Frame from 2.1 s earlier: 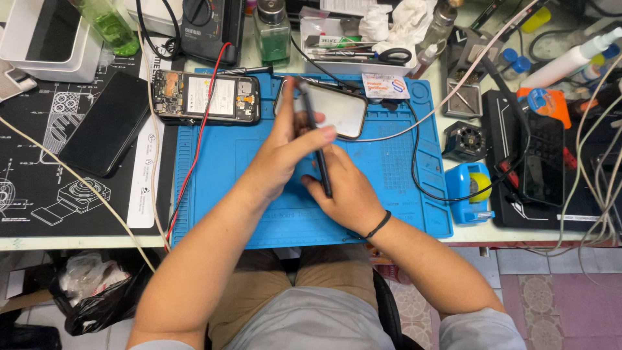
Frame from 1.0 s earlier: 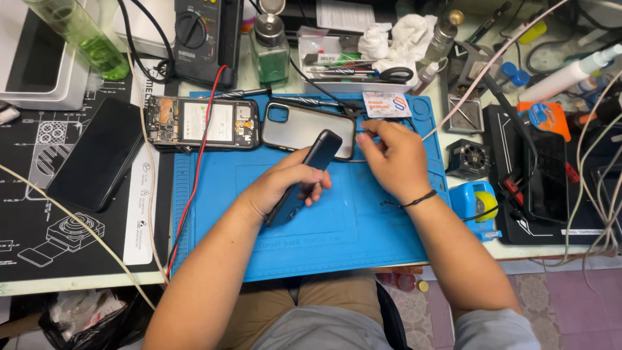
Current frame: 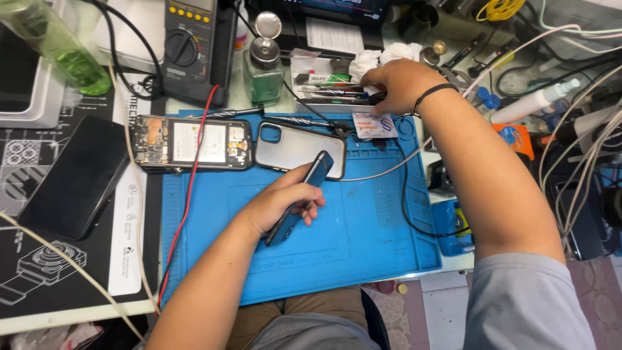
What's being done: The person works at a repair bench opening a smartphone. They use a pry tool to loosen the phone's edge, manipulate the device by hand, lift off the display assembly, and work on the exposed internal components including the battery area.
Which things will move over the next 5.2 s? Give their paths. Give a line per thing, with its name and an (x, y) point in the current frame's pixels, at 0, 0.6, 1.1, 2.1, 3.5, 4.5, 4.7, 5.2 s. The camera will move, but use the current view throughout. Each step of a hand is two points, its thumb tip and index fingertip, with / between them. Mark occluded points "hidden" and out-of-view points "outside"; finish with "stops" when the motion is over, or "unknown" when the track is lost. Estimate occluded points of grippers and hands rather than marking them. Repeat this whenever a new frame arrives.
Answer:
black smartphone: (299, 198) (303, 196) (303, 195) (303, 195) (304, 197) (327, 228) (328, 231) (329, 234)
precision screwdriver with spiral grip: hidden hidden hidden hidden (449, 80) (419, 237) stops
black-handled scissors: (369, 98) (367, 66) (363, 68) (375, 90) (367, 102) stops
crumpled white tissue: (363, 64) (363, 64) (363, 64) (364, 51) (351, 82) stops
left hand: (313, 192)/(325, 166) (319, 188)/(329, 165) (321, 186)/(330, 165) (323, 184)/(329, 163) (323, 220)/(324, 158) (336, 256)/(350, 192) (337, 256)/(352, 195) (336, 260)/(353, 199)
right hand: (376, 113)/(363, 88) (376, 67)/(386, 56) (369, 68)/(380, 57) (370, 69)/(372, 67) (428, 78)/(447, 72) (443, 235)/(458, 232) (439, 235)/(457, 234) (439, 238)/(456, 235)

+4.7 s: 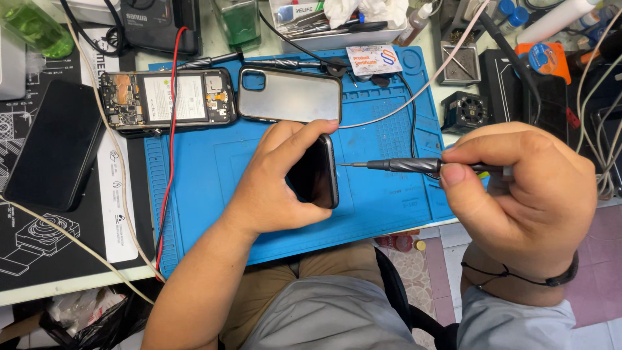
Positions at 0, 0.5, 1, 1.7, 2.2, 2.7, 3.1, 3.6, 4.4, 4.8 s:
black smartphone: (311, 173) (313, 177) (315, 177) (320, 179) (314, 207) (322, 212) (310, 210) (314, 205) (305, 212) (306, 212)
precision screwdriver with spiral grip: (416, 166) (415, 170) (408, 172) (430, 182) (399, 218) (387, 238) (386, 235) (385, 235) (373, 250) (373, 252)
left hand: (326, 202)/(334, 125) (326, 207)/(335, 130) (327, 206)/(337, 132) (342, 211)/(369, 141) (350, 244)/(358, 183) (363, 259)/(365, 197) (348, 250)/(357, 192) (362, 253)/(356, 197) (342, 251)/(360, 206) (343, 248)/(360, 207)
right hand: (442, 160)/(464, 155) (442, 164)/(462, 156) (433, 172)/(448, 156) (446, 193)/(466, 178) (404, 222)/(413, 220) (392, 243)/(395, 243) (390, 238)/(396, 240) (392, 238)/(397, 242) (378, 254)/(384, 254) (381, 255)/(384, 253)

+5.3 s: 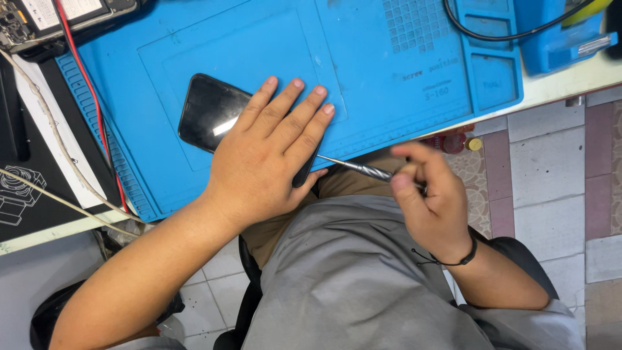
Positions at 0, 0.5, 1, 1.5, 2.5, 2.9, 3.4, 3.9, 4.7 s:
black smartphone: (249, 129) (246, 130) (247, 130) (247, 131) (244, 133) (255, 127) (270, 94) (252, 93) (255, 102)
precision screwdriver with spiral grip: (371, 172) (374, 172) (373, 172) (371, 173) (430, 151) (446, 127) (456, 94) (395, 95) (381, 104)
left hand: (319, 171)/(331, 105) (317, 170)/(329, 105) (320, 171)/(328, 103) (321, 173)/(327, 104) (280, 189)/(325, 104) (291, 180)/(307, 87) (316, 154)/(308, 2) (294, 144)/(289, 4) (291, 150)/(290, 18)
right hand: (396, 177)/(399, 152) (385, 193)/(403, 156) (380, 186)/(393, 160) (385, 182)/(384, 170) (436, 166)/(452, 148) (455, 143)/(467, 122) (466, 112)/(493, 74) (431, 113)/(443, 64) (413, 120)/(426, 78)

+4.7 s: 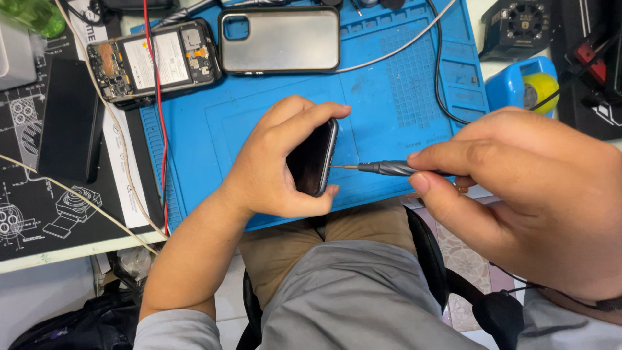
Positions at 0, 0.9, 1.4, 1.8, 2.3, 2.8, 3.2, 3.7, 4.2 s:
black smartphone: (311, 157) (308, 161) (305, 160) (302, 158) (302, 156) (292, 152) (280, 148) (271, 151) (259, 147)
precision screwdriver with spiral grip: (398, 168) (410, 175) (419, 171) (428, 169) (430, 158) (413, 151) (398, 121) (392, 122) (386, 116)
left hand: (329, 192)/(343, 112) (335, 195)/(350, 122) (336, 193)/(350, 118) (337, 189)/(349, 115) (344, 183)/(350, 109) (337, 181)/(344, 105) (342, 178)/(325, 102) (337, 177)/(313, 106) (325, 167)/(292, 97)
right hand: (416, 179)/(423, 158) (410, 198)/(434, 172) (440, 179)/(429, 138) (437, 188)/(440, 150) (438, 174)/(442, 134) (428, 163)/(427, 144) (401, 130)/(403, 113) (334, 130)/(334, 111) (335, 87)/(328, 61)

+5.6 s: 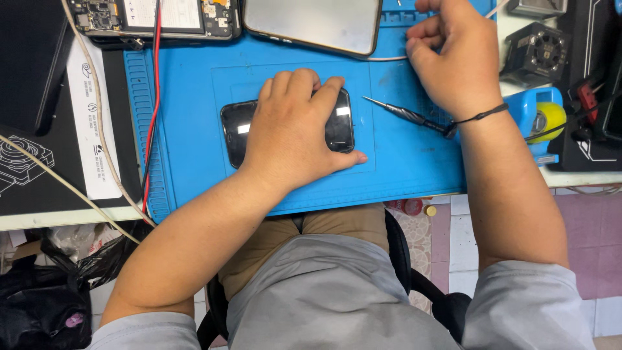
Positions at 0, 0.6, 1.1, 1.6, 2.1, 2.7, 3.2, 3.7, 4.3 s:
black smartphone: (288, 128) (286, 127) (284, 128) (287, 125) (305, 134) (296, 134) (289, 137) (291, 137) (322, 123)
white charging cable: (494, 11) (492, 12) (507, 65) (609, 39) outside stops
left hand: (360, 164)/(339, 82) (360, 160)/(336, 72) (358, 163)/(330, 49) (363, 159)/(339, 64) (371, 171)/(363, 90) (365, 169)/(354, 90) (359, 175)/(345, 91) (361, 180)/(350, 90) (380, 146)/(368, 60)
right hand: (417, 41)/(421, 9) (399, 64)/(396, 59) (517, 71)/(517, 65) (596, 211)/(593, 198) (413, 174)/(411, 160) (363, 141)/(365, 128) (368, 124)/(371, 109) (417, 37)/(424, 19) (348, 153)/(343, 128)

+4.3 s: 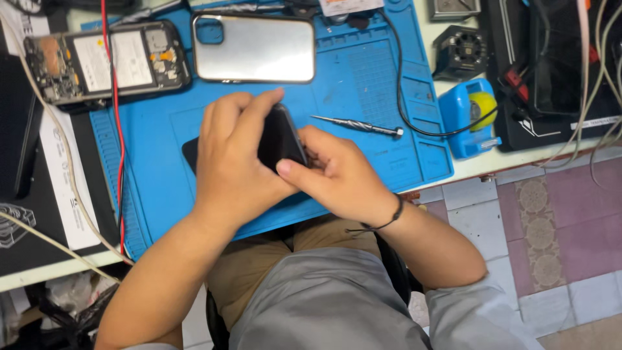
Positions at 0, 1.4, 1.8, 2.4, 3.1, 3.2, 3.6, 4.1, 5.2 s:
black smartphone: (255, 146) (276, 130) (281, 128) (259, 126) (260, 134) (259, 132) (257, 136) (256, 134) (266, 142)
thin metal pry tool: hidden hidden hidden (344, 152) (278, 198) (268, 186) (270, 191) (267, 181) (249, 176)
left hand: (312, 157)/(277, 88) (285, 131)/(292, 109) (289, 125)/(295, 99) (271, 114)/(266, 76) (273, 148)/(278, 110) (270, 149)/(276, 107) (266, 150)/(274, 109) (268, 150)/(276, 107) (269, 172)/(288, 121)

